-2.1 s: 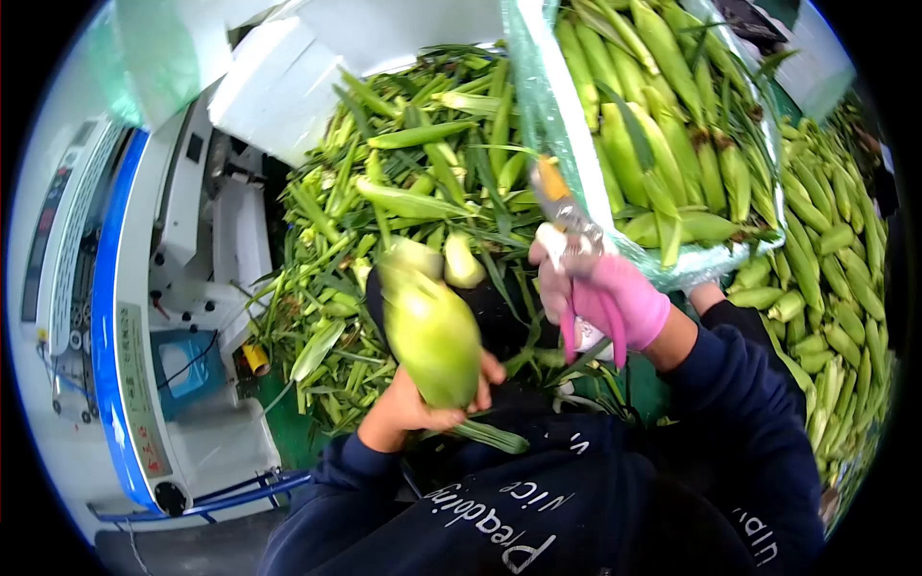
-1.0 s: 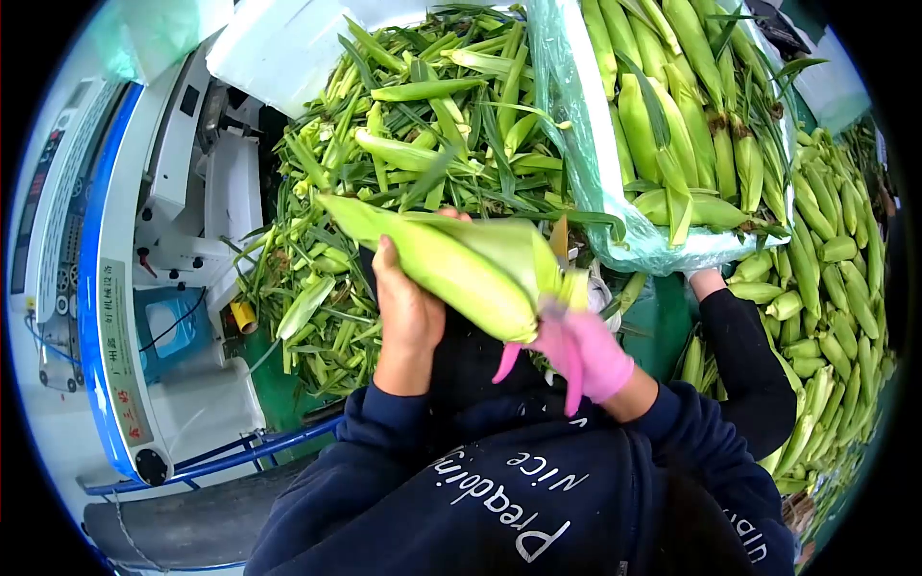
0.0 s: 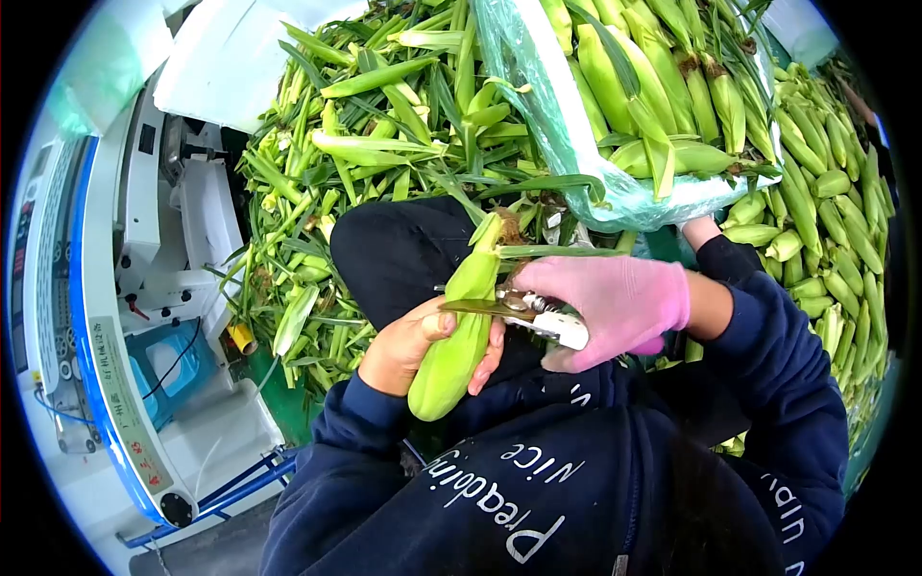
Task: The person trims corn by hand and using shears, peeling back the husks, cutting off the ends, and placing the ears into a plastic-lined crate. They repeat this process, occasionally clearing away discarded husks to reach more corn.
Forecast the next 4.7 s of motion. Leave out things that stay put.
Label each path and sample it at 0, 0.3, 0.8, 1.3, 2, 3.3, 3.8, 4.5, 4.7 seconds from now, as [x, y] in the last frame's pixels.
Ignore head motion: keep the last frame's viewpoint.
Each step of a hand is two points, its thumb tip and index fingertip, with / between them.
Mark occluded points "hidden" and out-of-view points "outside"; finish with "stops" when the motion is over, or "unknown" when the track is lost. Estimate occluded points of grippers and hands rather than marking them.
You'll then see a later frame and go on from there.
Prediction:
pink-handled pruning shears: [530, 314] [560, 261] [778, 318] [827, 381] [614, 243] [578, 248] [554, 265] [511, 231] [511, 235]
green ear of corn: [455, 334] [475, 332] [757, 285] hidden hidden hidden hidden hidden hidden
green ear of corn: hidden hidden [655, 93] [615, 100] [510, 203] [477, 306] [456, 263] [420, 195] [415, 195]
left hand: [447, 316]/[501, 338] [489, 330]/[516, 300] [687, 227]/[691, 152] [586, 92]/[626, 66] [517, 276]/[510, 268] [491, 286]/[524, 281] [490, 269]/[477, 221] [332, 212]/[364, 181] [326, 217]/[361, 178]
right hand: [554, 361]/[532, 307] [551, 317]/[539, 294] [768, 328]/[745, 284] [839, 386]/[833, 356] [582, 275]/[586, 230] [573, 310]/[574, 285] [546, 329]/[534, 281] [507, 235]/[527, 164] [506, 243]/[520, 185]

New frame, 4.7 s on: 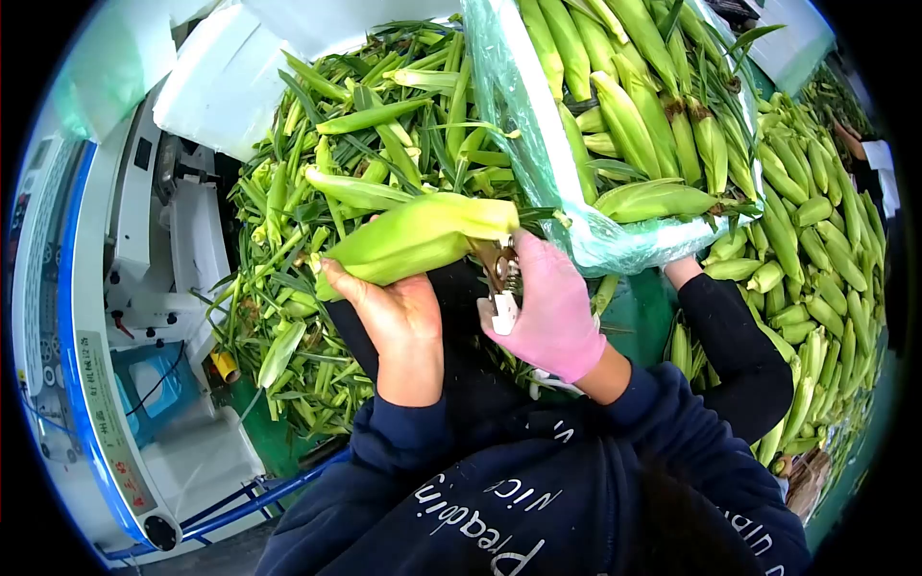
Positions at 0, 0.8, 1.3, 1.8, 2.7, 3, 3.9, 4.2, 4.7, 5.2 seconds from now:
pink-handled pruning shears: [500, 285] [508, 241] [676, 303] [754, 322] [754, 330] [722, 336] [541, 302] [503, 302] [502, 360] [438, 152]
green ear of corn: [408, 242] [412, 359] [637, 326] [714, 328] hidden hidden hidden hidden hidden hidden
green ear of corn: [655, 202] [655, 202] [655, 202] [655, 202] [688, 194] [558, 187] [364, 296] [404, 245] [398, 291] [404, 391]
left hand: [321, 260]/[355, 223] [458, 386]/[445, 317] [624, 379]/[617, 289] [686, 332]/[671, 269] [682, 221]/[670, 175] [576, 153]/[605, 152] [274, 258]/[313, 235] [317, 246]/[344, 224] [315, 270]/[373, 246] [337, 388]/[426, 377]
right hand: [495, 293]/[509, 238] [521, 255]/[516, 221] [651, 334]/[641, 308] [732, 337]/[716, 309] [726, 352]/[735, 319] [690, 362]/[703, 304] [524, 345]/[522, 284] [483, 332]/[512, 258] [485, 395]/[483, 349] [402, 211]/[393, 195]

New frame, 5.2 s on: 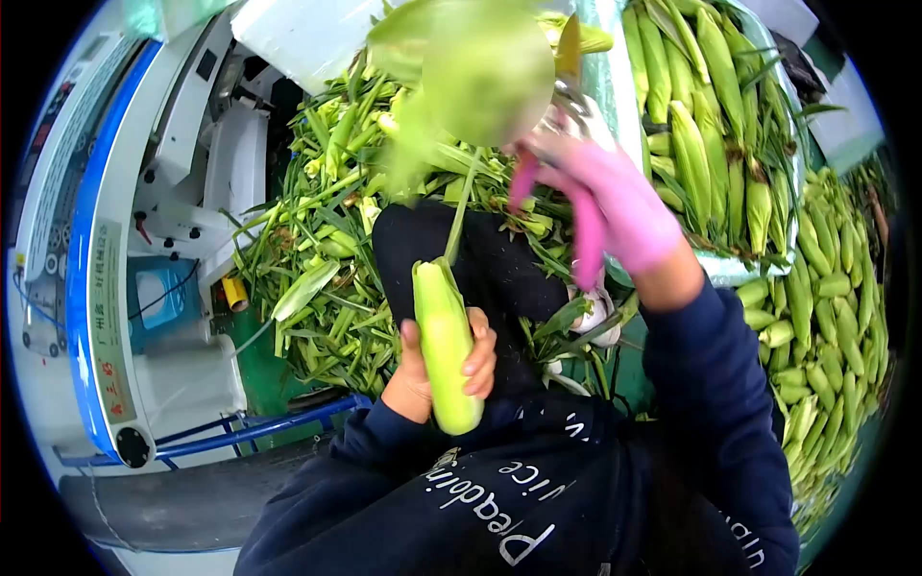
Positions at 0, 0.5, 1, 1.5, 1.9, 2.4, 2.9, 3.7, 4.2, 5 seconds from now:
pink-handled pruning shears: [573, 122] [696, 311] [730, 348] [806, 420] [807, 467] [685, 307] [662, 310] [651, 298] [753, 272] [631, 347]
green ear of corn: [447, 346] [587, 333] [676, 344] [775, 372] hidden hidden hidden hidden hidden hidden
green ear of corn: [691, 166] [691, 166] [691, 166] [691, 166] [694, 166] [623, 265] [569, 313] [591, 227] [584, 341] [567, 324]
left hand: [388, 325]/[480, 332] [601, 352]/[611, 303] [686, 394]/[671, 294] [722, 191]/[702, 168] [714, 166]/[683, 136] [650, 255]/[647, 257] [593, 332]/[596, 311] [577, 220]/[554, 135] [592, 357]/[610, 321] [600, 348]/[604, 316]
right hand: [534, 161]/[514, 148] [663, 342]/[653, 327] [713, 375]/[706, 345] [794, 420]/[796, 396] [805, 455]/[807, 451] [675, 334]/[675, 297] [662, 341]/[665, 307] [628, 331]/[630, 289] [729, 300]/[721, 264] [623, 373]/[631, 341]

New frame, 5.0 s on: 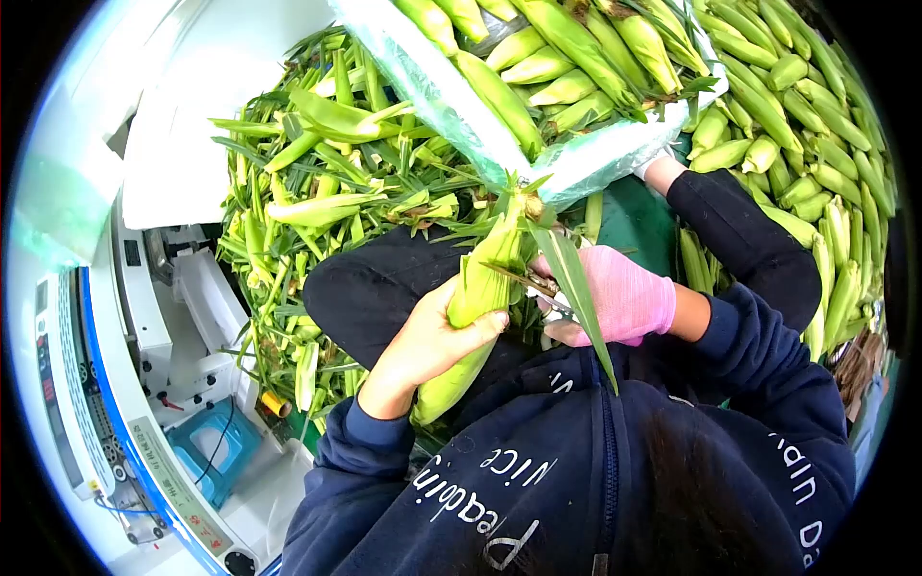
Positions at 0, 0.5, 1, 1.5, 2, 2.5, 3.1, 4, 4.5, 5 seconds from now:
pink-handled pruning shears: [553, 295] [559, 283] [626, 253] [718, 270] [857, 273] [785, 308] [691, 272] [491, 214] [400, 223] [403, 215]
green ear of corn: [473, 310] [421, 305] [602, 303] [703, 273] [801, 212] hidden hidden hidden hidden hidden
green ear of corn: [576, 46] [576, 46] [576, 46] [576, 46] [576, 46] [576, 45] [377, 217] [408, 258] [302, 307] [260, 296]
left hand: [506, 322]/[504, 282] [456, 310]/[443, 271] [588, 335]/[549, 225] [612, 286]/[610, 219] [537, 54]/[528, 39] [598, 31]/[585, 36] [389, 224]/[366, 194] [425, 308]/[359, 235] [255, 338]/[284, 248] [227, 319]/[221, 299]
right hand: [557, 327]/[550, 288] [553, 330]/[533, 293] [600, 312]/[585, 278] [694, 307]/[671, 220] [841, 258]/[834, 232] [772, 319]/[758, 317] [661, 344]/[631, 235] [513, 258]/[468, 192] [400, 254]/[372, 249] [407, 251]/[419, 242]

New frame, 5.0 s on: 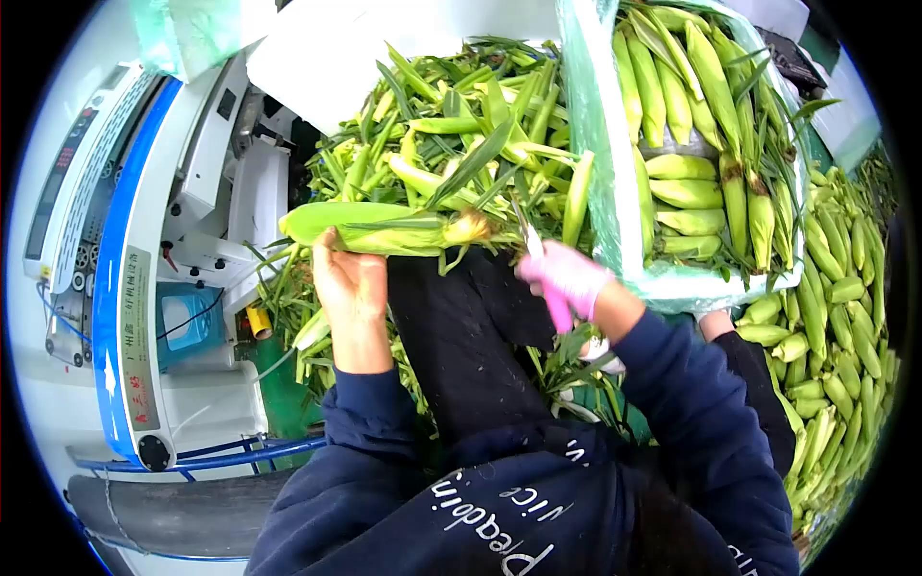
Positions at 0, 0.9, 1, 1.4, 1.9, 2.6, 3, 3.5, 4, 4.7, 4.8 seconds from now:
pink-handled pruning shears: [532, 245] [571, 292] [566, 304] [627, 279] [687, 306] [725, 385] [753, 385] [820, 506] [752, 410] [627, 361] [629, 346]
green ear of corn: [367, 228] [465, 233] [466, 233] [488, 258] [589, 273] [690, 367] [700, 369] [832, 465] hidden hidden hidden
green ear of corn: [643, 202] [643, 202] [643, 202] [643, 202] [643, 202] [643, 202] [643, 202] [636, 219] [709, 213] [556, 318] [550, 317]
left hand: [328, 226]/[331, 204] [430, 229]/[449, 216] [436, 228]/[456, 215] [461, 243]/[488, 237] [539, 260]/[576, 268] [699, 375]/[682, 370] [706, 329]/[698, 351] [628, 199]/[644, 193] [688, 204]/[718, 184] [585, 310]/[561, 280] [578, 314]/[554, 287]
right hand: [520, 275]/[528, 274] [551, 333]/[546, 291] [548, 348]/[546, 301] [597, 297]/[587, 277] [661, 325]/[651, 293] [700, 388]/[708, 367] [733, 393]/[730, 371] [824, 490]/[817, 480] [741, 419]/[737, 396] [622, 389]/[643, 319] [620, 371]/[642, 310]

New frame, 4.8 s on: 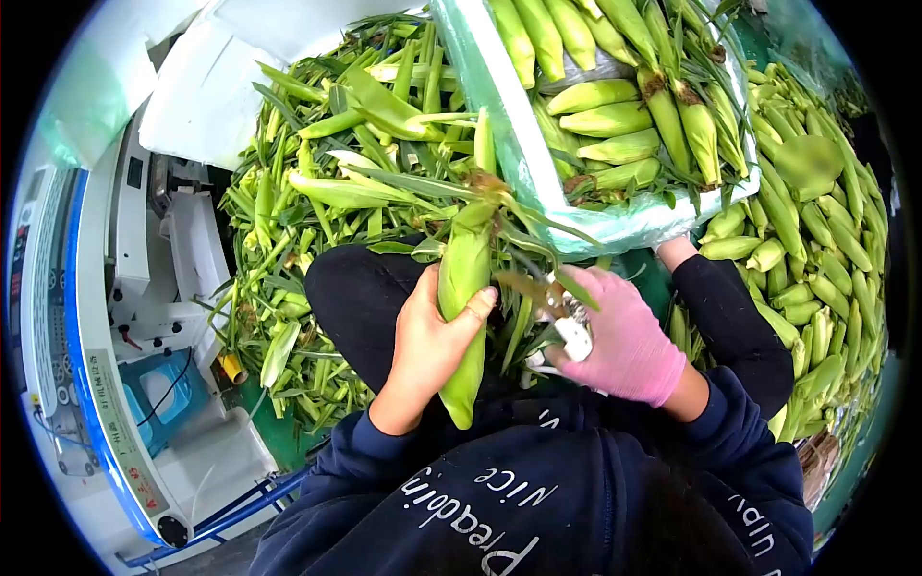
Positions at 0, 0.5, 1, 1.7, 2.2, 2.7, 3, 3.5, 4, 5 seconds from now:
pink-handled pruning shears: [562, 317] [540, 282] [511, 320] [475, 198] [584, 302] [646, 317] [703, 316] [717, 311] [764, 332] [730, 333]
green ear of corn: [464, 305] [430, 321] [359, 260] [361, 316] [502, 329] [575, 333] [660, 312] [666, 317] [717, 323] hidden
left hand: [493, 295]/[464, 270] [456, 326]/[439, 278] [280, 279]/[290, 230] [302, 288]/[351, 251] [511, 377]/[512, 287] [538, 268]/[554, 287] [474, 195]/[453, 215] [659, 301]/[648, 319] [703, 293]/[694, 306] [614, 257]/[587, 215]
right hand: [559, 346]/[567, 272] [534, 330]/[524, 305] [496, 380]/[477, 319] [480, 226]/[481, 175] [540, 347]/[540, 310] [618, 343]/[602, 319] [678, 333]/[675, 300] [693, 329]/[682, 299] [750, 336]/[742, 311] [696, 360]/[708, 279]

